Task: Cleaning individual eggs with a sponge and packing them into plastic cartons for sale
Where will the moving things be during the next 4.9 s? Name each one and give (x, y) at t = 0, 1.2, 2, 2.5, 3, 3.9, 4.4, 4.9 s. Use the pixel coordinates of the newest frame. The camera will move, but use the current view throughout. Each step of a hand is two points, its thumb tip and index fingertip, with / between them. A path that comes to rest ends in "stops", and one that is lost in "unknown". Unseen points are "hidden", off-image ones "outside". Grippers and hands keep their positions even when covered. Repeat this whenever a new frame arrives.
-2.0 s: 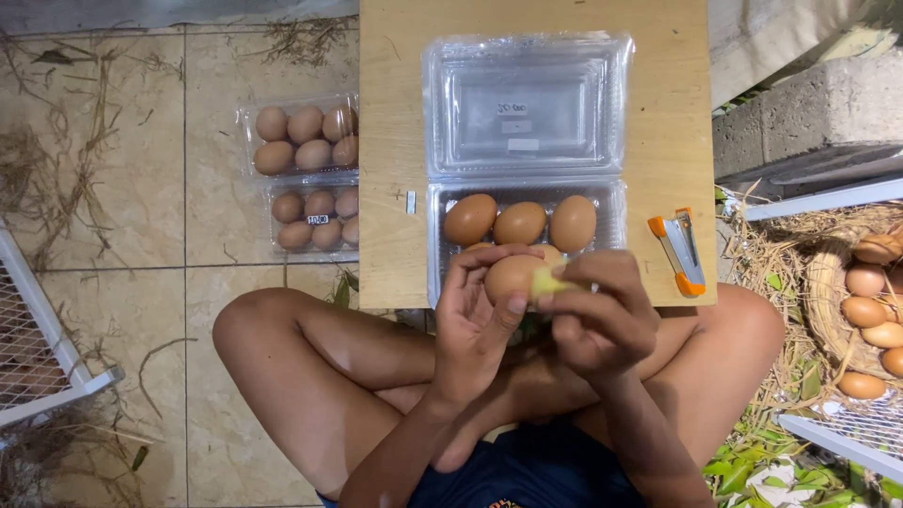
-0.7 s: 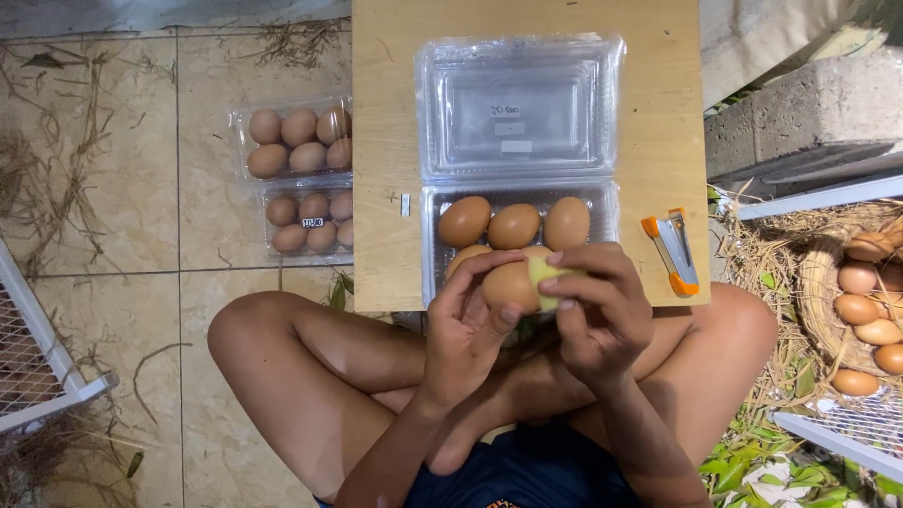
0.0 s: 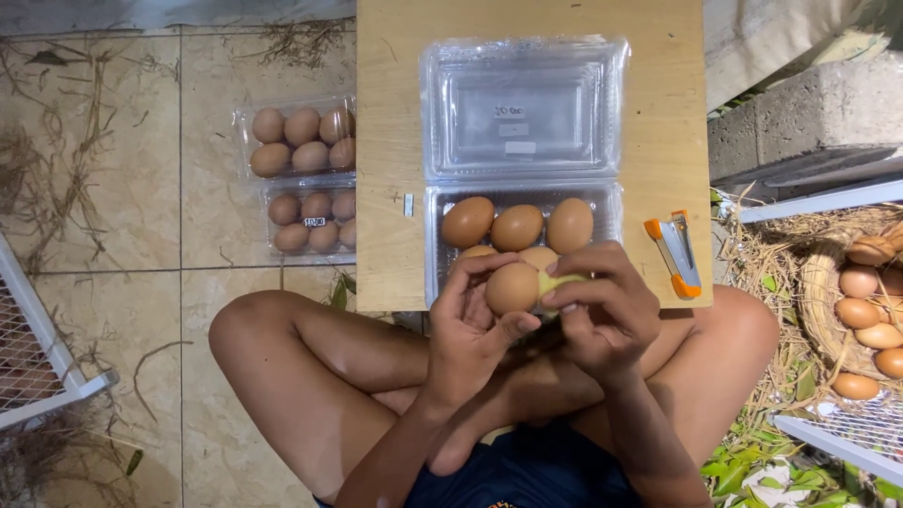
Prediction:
brown egg: (512, 288) (522, 294) (501, 300) (511, 310) (520, 301) (504, 286) (513, 289) (507, 293)
small yellow sponge: (556, 288) (548, 280) (545, 303) (546, 308) (551, 288) (540, 303) (542, 279) (550, 286)
left hand: (544, 324)/(516, 257) (547, 318)/(533, 252) (527, 336)/(507, 274) (501, 319)/(527, 267) (541, 320)/(544, 263) (521, 322)/(518, 241) (548, 322)/(512, 245) (541, 329)/(504, 265)
right hand: (562, 293)/(544, 299) (563, 278)/(539, 282) (550, 310)/(531, 321) (556, 314)/(536, 317) (566, 291)/(540, 295) (545, 312)/(532, 310) (560, 281)/(541, 275) (558, 291)/(540, 292)

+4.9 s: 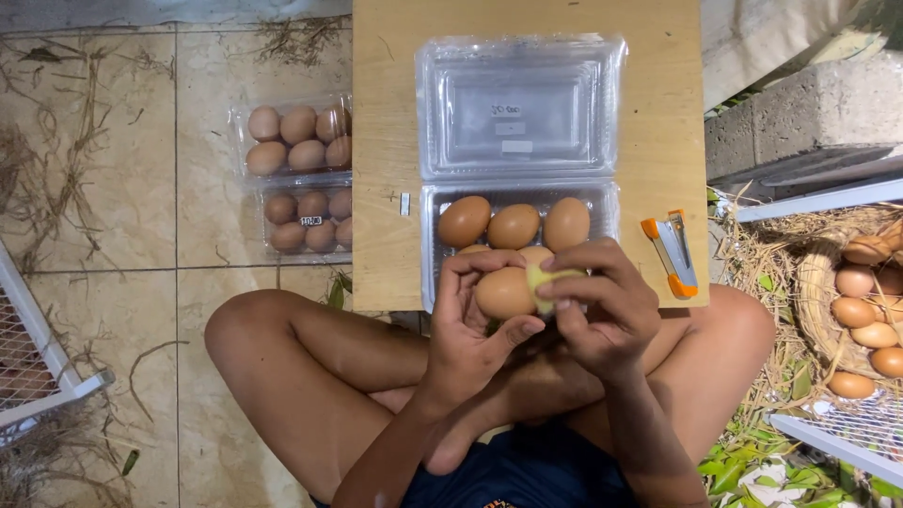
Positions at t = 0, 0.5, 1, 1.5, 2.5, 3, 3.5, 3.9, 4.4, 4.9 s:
small yellow sponge: (549, 285) (548, 297) (548, 296) (551, 284) (550, 300) (550, 302) (545, 295) (537, 301) (526, 297) (544, 281)
left hand: (540, 328)/(503, 264) (548, 328)/(520, 258) (557, 327)/(540, 259) (532, 308)/(504, 247) (544, 329)/(525, 261) (536, 322)/(517, 236) (551, 329)/(528, 258) (538, 329)/(502, 244) (530, 341)/(508, 256) (551, 328)/(527, 262)
right hand: (557, 290)/(539, 291) (553, 304)/(539, 306) (557, 307)/(542, 308) (560, 279)/(541, 280) (557, 308)/(542, 310) (553, 308)/(543, 314) (548, 301)/(532, 305) (543, 306)/(524, 320) (535, 307)/(520, 302) (558, 280)/(532, 279)

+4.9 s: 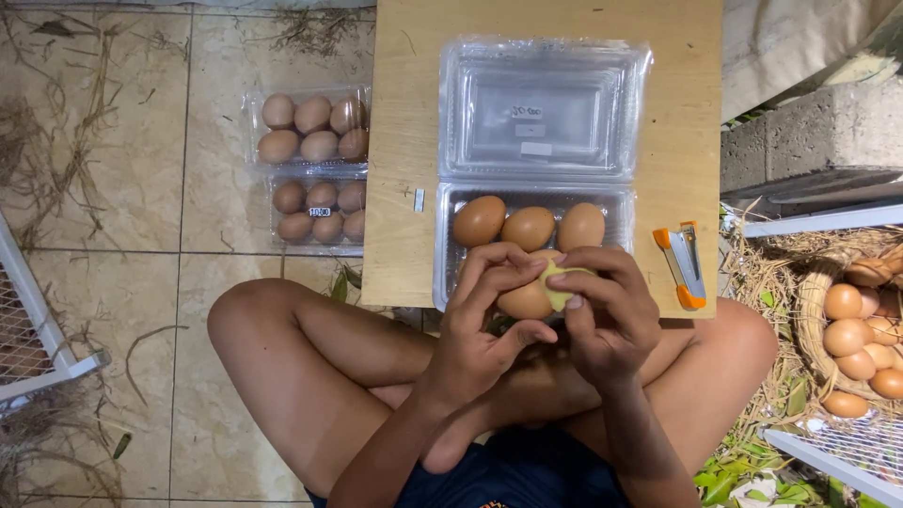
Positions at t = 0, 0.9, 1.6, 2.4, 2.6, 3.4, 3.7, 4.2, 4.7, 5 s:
brown egg: (525, 296) (525, 302) (531, 297) (506, 284) (522, 295) (523, 299) (527, 291) (520, 294) (537, 296) (558, 292)
small yellow sponge: (562, 285) (557, 302) (568, 286) (556, 290) (553, 295) (551, 288) (557, 287) (543, 295) (571, 288) (612, 296)
left hand: (567, 333)/(545, 265) (566, 345)/(539, 258) (561, 320)/(559, 253) (531, 312)/(500, 236) (558, 332)/(535, 258) (565, 334)/(530, 274) (556, 315)/(542, 237) (550, 320)/(538, 235) (574, 331)/(546, 264) (580, 308)/(573, 271)
right hand: (575, 285)/(549, 282) (557, 310)/(538, 313) (574, 291)/(553, 290) (557, 297)/(547, 300) (562, 300)/(555, 293) (565, 289)/(546, 291) (570, 291)/(552, 286) (550, 303)/(536, 304) (587, 293)/(565, 287) (638, 311)/(584, 262)

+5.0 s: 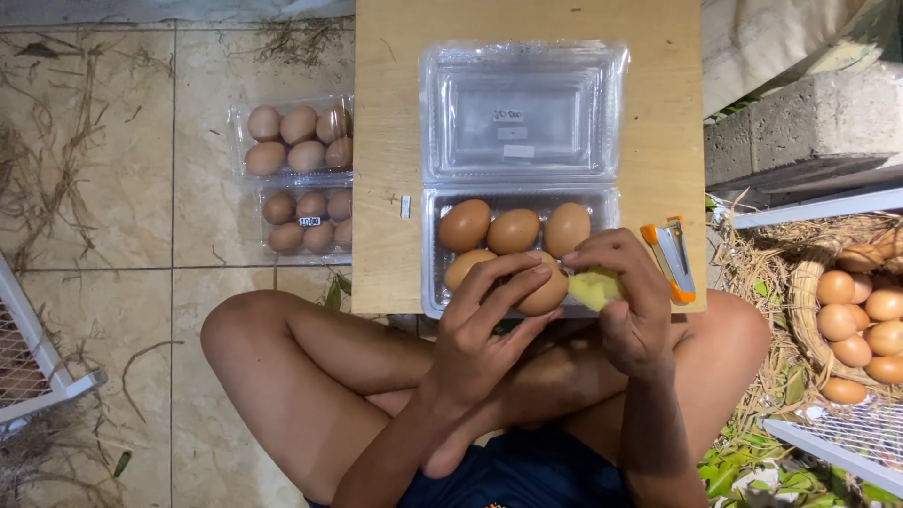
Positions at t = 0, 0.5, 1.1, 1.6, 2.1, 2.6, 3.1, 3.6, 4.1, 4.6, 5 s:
brown egg: (540, 288) (603, 279) (594, 288) stops
small yellow sponge: (593, 289) (633, 298) (656, 199) (651, 204) stops
left hand: (562, 303)/(552, 267) (595, 305)/(585, 274) (451, 183)/(409, 135) (459, 164)/(429, 111) (438, 205)/(408, 164) (511, 324)/(520, 328) (512, 315)/(518, 319) (514, 316)/(521, 323) (514, 312)/(527, 313) (531, 319)/(540, 302) (520, 304)/(533, 294)
right hand: (617, 303)/(565, 258) (582, 301)/(617, 297) (616, 201)/(653, 180) (570, 95)/(596, 7) (580, 90)/(599, 87) (574, 281)/(587, 272) (540, 315)/(547, 308) (544, 312)/(539, 305) (548, 305)/(551, 298) (555, 301)/(561, 282) (560, 291)/(569, 278)

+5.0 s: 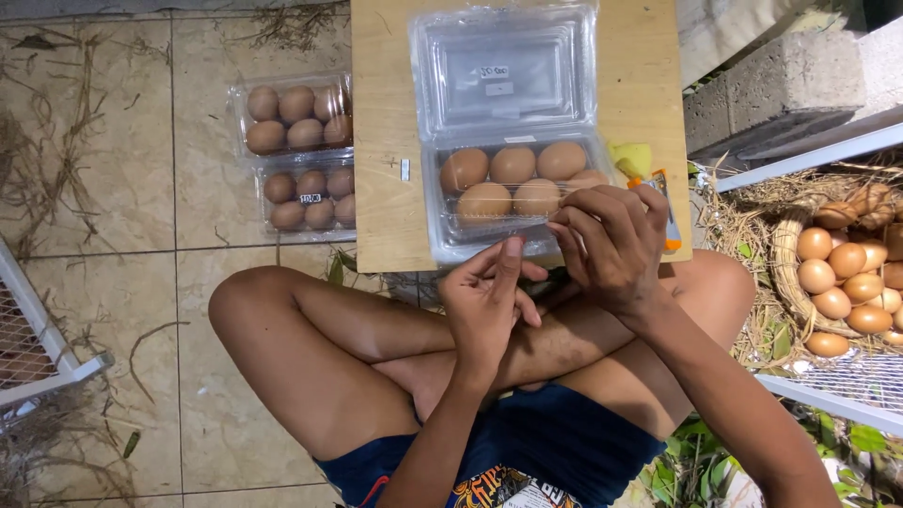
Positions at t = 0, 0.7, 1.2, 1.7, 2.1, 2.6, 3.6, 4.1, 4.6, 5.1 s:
stack of open clear plastic cartons: (511, 133) (508, 127) (515, 119) (515, 119) (515, 115) (516, 113) (516, 118) stops
left hand: (512, 244)/(524, 238) (495, 235)/(509, 232) (485, 229)/(499, 227) (495, 226)/(500, 227) (493, 226)/(501, 222) (496, 232)/(503, 234) (511, 211)/(532, 230) (507, 218)/(525, 270) (511, 228)/(527, 281) (492, 236)/(505, 261)
right hand: (548, 220)/(557, 212) (540, 216)/(545, 213) (531, 218)/(534, 216) (526, 217)/(528, 208) (532, 212)/(522, 207) (542, 220)/(533, 198) (546, 219)/(548, 209) (566, 251)/(549, 248) (570, 232)/(551, 249) (560, 230)/(552, 246)

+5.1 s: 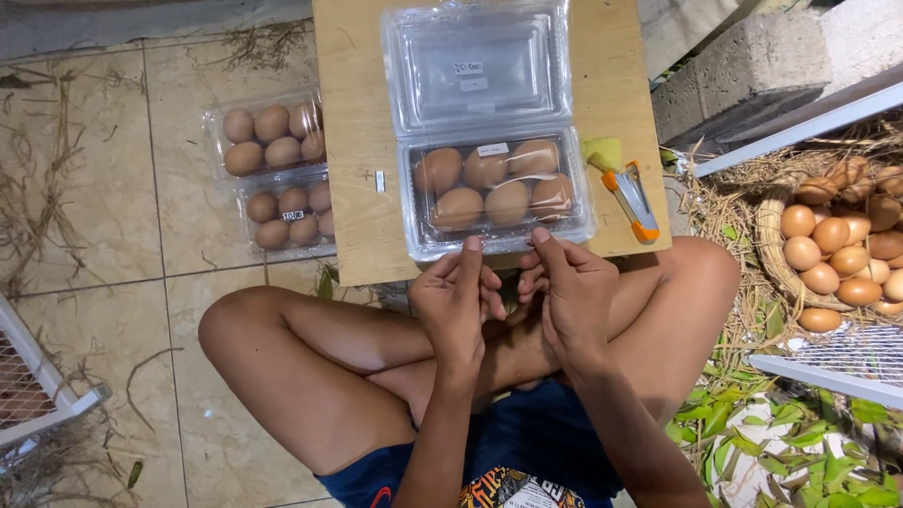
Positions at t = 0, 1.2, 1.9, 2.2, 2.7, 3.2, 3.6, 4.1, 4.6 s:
clear plastic egg carton: (494, 190) (492, 193) (490, 190) (488, 191) (487, 194) (494, 197) (497, 202) (503, 206) (504, 209)
stack of open clear plastic cartons: (484, 131) (484, 133) (482, 132) (482, 133) (481, 135) (487, 137) (485, 143) (488, 148) (487, 151)
orange and silver stapler: (632, 202) (632, 202) (632, 202) (632, 202) (632, 202) (632, 202) (675, 198) (547, 302) (551, 308)
left hand: (472, 241)/(486, 264) (465, 239)/(486, 265) (460, 242)/(472, 240) (456, 240)/(472, 240) (463, 241)/(482, 267) (468, 245)/(486, 280) (478, 257)/(499, 293) (492, 270)/(510, 290) (493, 269)/(512, 289)
right hand: (538, 230)/(532, 246) (548, 229)/(539, 245) (547, 224)/(535, 247) (543, 228)/(534, 250) (542, 234)/(536, 258) (664, 219)/(660, 225) (665, 207)/(685, 189) (550, 291)/(524, 298) (563, 304)/(533, 307)

